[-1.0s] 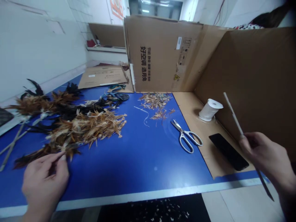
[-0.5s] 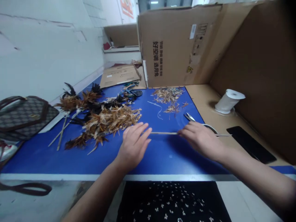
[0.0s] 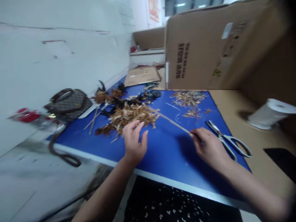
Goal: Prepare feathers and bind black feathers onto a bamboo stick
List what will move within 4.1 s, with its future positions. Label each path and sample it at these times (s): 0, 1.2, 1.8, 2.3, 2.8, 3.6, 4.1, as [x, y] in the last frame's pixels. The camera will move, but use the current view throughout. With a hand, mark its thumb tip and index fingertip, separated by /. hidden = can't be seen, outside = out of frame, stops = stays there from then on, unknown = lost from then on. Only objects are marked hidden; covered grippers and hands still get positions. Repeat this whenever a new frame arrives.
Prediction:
bamboo stick: [187, 131] [129, 153] [98, 111] [110, 114] [124, 99] [136, 115] [162, 136]
bunch of black feathers: hidden hidden hidden hidden hidden [164, 102] [175, 78]
left hand: [147, 132]/[145, 123] [146, 129]/[147, 131] [122, 97]/[123, 95] [129, 103]/[127, 103] [127, 96]/[132, 94] [159, 101]/[160, 97] [181, 101]/[179, 102]
right hand: [190, 135]/[189, 137] [157, 128]/[160, 130] [156, 130]/[158, 129] [157, 131]/[157, 130] [158, 126]/[157, 124] [178, 106]/[177, 106] [177, 102]/[175, 105]

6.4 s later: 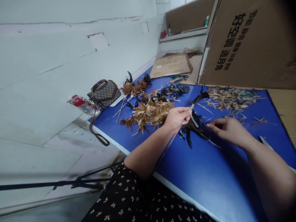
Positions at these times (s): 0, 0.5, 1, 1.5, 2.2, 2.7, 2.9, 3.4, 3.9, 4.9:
bamboo stick: [172, 140] [174, 142] [179, 146] [179, 148] [182, 152] [183, 153] [182, 154] [172, 147] [175, 147] [177, 151]
bunch of black feathers: [201, 97] [208, 93] [228, 98] [226, 98] [228, 99] [228, 99] [229, 99] [203, 89] [206, 92] [213, 97]
left hand: [196, 111]/[192, 110] [201, 111]/[196, 111] [209, 121]/[205, 118] [214, 123]/[209, 122] [214, 128]/[206, 124] [214, 128]/[209, 130] [215, 128]/[209, 129] [195, 112]/[192, 112] [200, 113]/[194, 117] [208, 120]/[201, 121]

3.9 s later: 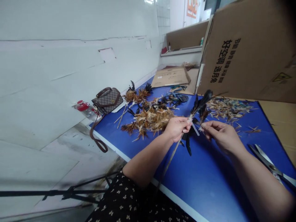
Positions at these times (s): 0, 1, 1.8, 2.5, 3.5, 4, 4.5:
bamboo stick: [174, 153] [176, 156] [178, 156] [177, 155] [166, 148] [168, 149] [171, 153]
bunch of black feathers: [202, 102] [209, 106] [211, 108] [211, 107] [186, 98] [189, 99] [200, 105]
left hand: [197, 120]/[192, 123] [204, 126]/[199, 128] [207, 127]/[200, 129] [208, 129]/[201, 131] [187, 114]/[183, 116] [189, 116]/[185, 119] [199, 124]/[194, 125]

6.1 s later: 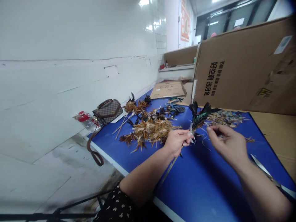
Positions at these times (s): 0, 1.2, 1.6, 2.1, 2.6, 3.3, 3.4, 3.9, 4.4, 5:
bamboo stick: [172, 164] [174, 167] [175, 168] [175, 167] [174, 163] [177, 164] [177, 165] [175, 168] [175, 171] [170, 165]
bunch of black feathers: [200, 115] [207, 117] [209, 117] [206, 115] [201, 112] [211, 118] [212, 118] [210, 120] [204, 122] [189, 113]
left hand: [197, 134]/[193, 137] [200, 137]/[197, 138] [198, 138]/[199, 139] [199, 135]/[196, 140] [197, 132]/[193, 136] [205, 139]/[199, 143] [204, 138]/[199, 143] [204, 140]/[196, 147] [198, 143]/[192, 149] [187, 131]/[184, 135]
right hand: [209, 129]/[209, 131] [197, 132]/[199, 137] [198, 133]/[200, 137] [197, 131]/[200, 136] [196, 131]/[193, 137] [197, 130]/[200, 140] [197, 131]/[201, 140] [193, 133]/[197, 141] [190, 134]/[194, 142] [199, 137]/[197, 138]

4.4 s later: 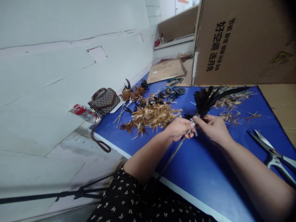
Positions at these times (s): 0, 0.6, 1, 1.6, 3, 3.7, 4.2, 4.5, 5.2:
bamboo stick: [176, 152] [171, 147] [171, 148] [169, 145] [174, 148] [175, 150] [176, 150] [176, 151] [185, 156]
bunch of black feathers: [206, 101] [189, 93] [190, 94] [182, 90] [195, 95] [201, 97] [200, 97] [202, 98] [216, 101]
left hand: [199, 124]/[193, 130] [187, 113]/[184, 117] [187, 113]/[185, 118] [183, 109]/[180, 114] [194, 114]/[190, 119] [198, 116]/[193, 122] [197, 115]/[190, 122] [197, 117]/[190, 123] [205, 124]/[203, 129]
right hand: [191, 116]/[195, 124] [200, 118]/[198, 119] [203, 119]/[202, 120] [202, 113]/[203, 117] [193, 114]/[196, 114] [194, 114]/[197, 116] [193, 115]/[194, 117] unknown

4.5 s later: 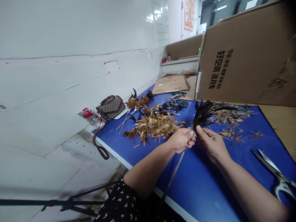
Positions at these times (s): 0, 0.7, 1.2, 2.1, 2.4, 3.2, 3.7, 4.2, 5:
bamboo stick: [178, 164] [187, 170] [187, 169] [188, 175] [188, 175] [188, 174] [187, 171] [186, 169] [185, 169]
bunch of black feathers: [204, 113] [218, 117] [218, 119] [211, 119] [210, 121] [212, 119] [207, 118] [203, 116] [203, 117]
left hand: [200, 131]/[193, 136] [208, 138]/[206, 144] [209, 139]/[209, 147] [213, 144]/[203, 149] [212, 144]/[202, 149] [210, 142]/[205, 149] [207, 140]/[200, 146] [206, 136]/[199, 142] [206, 137]/[199, 143]

